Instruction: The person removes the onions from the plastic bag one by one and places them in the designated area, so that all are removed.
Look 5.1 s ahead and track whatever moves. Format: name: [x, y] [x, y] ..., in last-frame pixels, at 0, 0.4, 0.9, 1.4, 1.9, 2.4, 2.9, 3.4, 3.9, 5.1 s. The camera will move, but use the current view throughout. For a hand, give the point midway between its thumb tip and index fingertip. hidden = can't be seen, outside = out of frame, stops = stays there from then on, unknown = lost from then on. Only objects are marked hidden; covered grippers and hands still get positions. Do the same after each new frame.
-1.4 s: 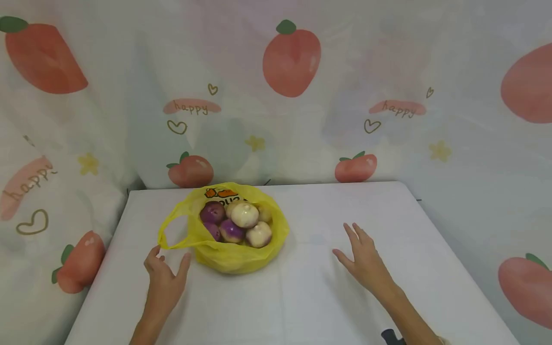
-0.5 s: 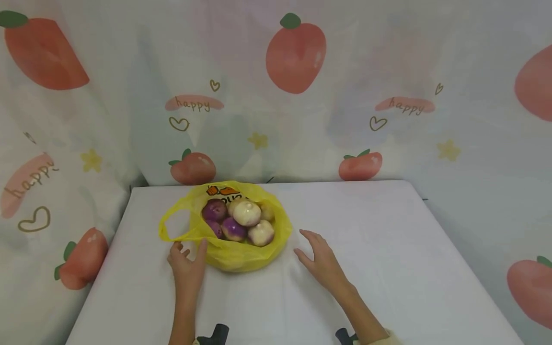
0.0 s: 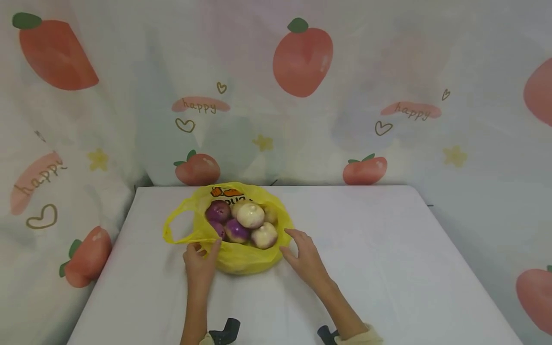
white onion: [250, 215] [250, 215] [250, 215] [249, 215] [248, 214] [248, 215] [249, 216] [258, 207] [291, 193] [305, 214]
right hand: [293, 238] [284, 233] [267, 222] [261, 214] [257, 211] [258, 213] [258, 214] [268, 206] [302, 193] [318, 212]

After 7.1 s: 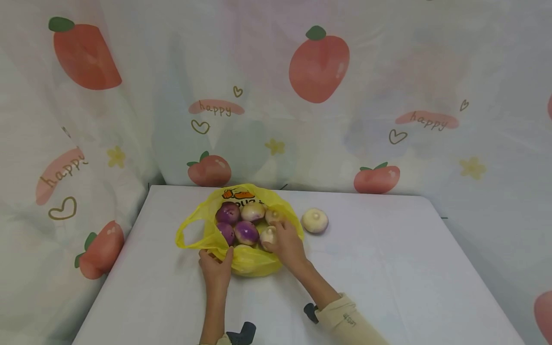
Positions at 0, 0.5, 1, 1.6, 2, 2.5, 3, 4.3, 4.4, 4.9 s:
white onion with purple base: [270, 238] [270, 238] [271, 237] [271, 231] [278, 216] [299, 199] [321, 204] [342, 225] stops
right hand: [276, 233] [276, 237] [278, 237] [280, 230] [289, 214] [311, 200] [331, 204] [354, 223] stops

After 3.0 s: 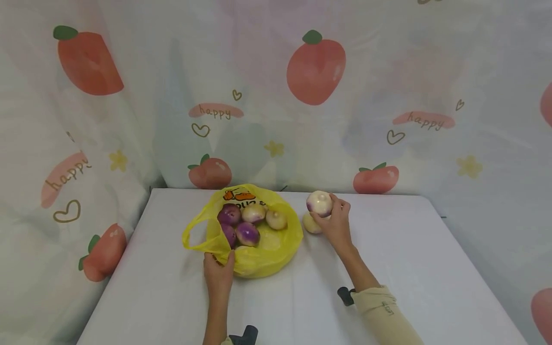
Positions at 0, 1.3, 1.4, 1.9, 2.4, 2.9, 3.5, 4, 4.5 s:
white onion with purple base: [320, 204] [342, 224] stops
right hand: [330, 204] [354, 223] [354, 223] [354, 222] [346, 206] [319, 199] [283, 214] [271, 229] [266, 235]

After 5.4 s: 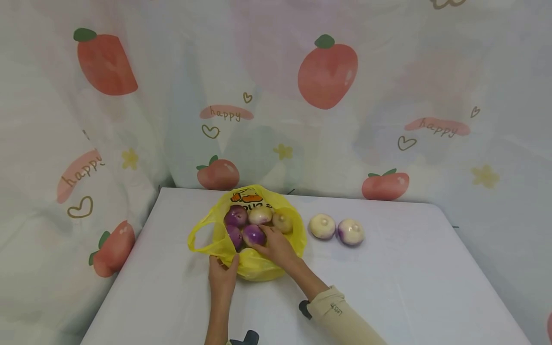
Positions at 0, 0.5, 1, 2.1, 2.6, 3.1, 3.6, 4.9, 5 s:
purple and white onion: [254, 236] [255, 236] [260, 232] [272, 228] [283, 228] [294, 228] [301, 227] [328, 229] [329, 229]
right hand: [265, 235] [267, 235] [273, 227] [284, 228] [294, 226] [306, 226] [313, 227] [341, 230] [342, 230]

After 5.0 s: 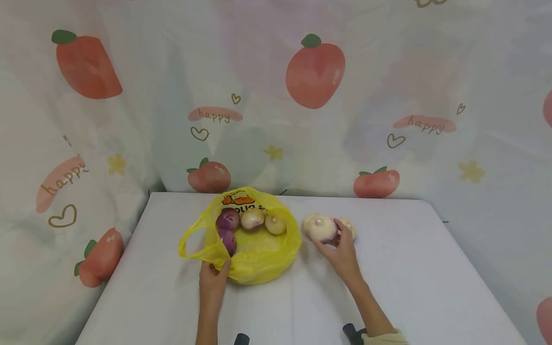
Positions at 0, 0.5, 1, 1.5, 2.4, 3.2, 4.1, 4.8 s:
purple and white onion: [322, 229] [330, 231] [340, 230] [351, 226] [363, 223] [371, 227] [372, 239] [374, 238]
right hand: [335, 230] [343, 230] [353, 230] [364, 225] [376, 223] [386, 228] [386, 239] [388, 239]

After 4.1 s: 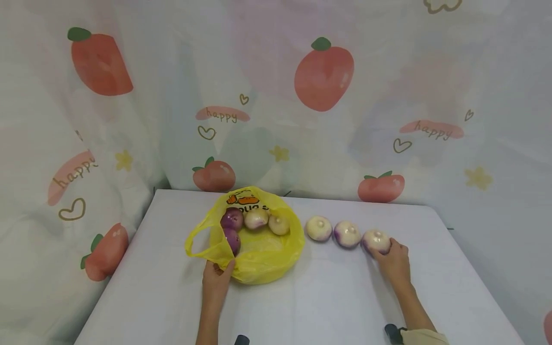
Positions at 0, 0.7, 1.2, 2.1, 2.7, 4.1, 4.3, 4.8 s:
right hand: [390, 243] [392, 243] [391, 239] [354, 229] [337, 224] [291, 226] [286, 227] [280, 232]

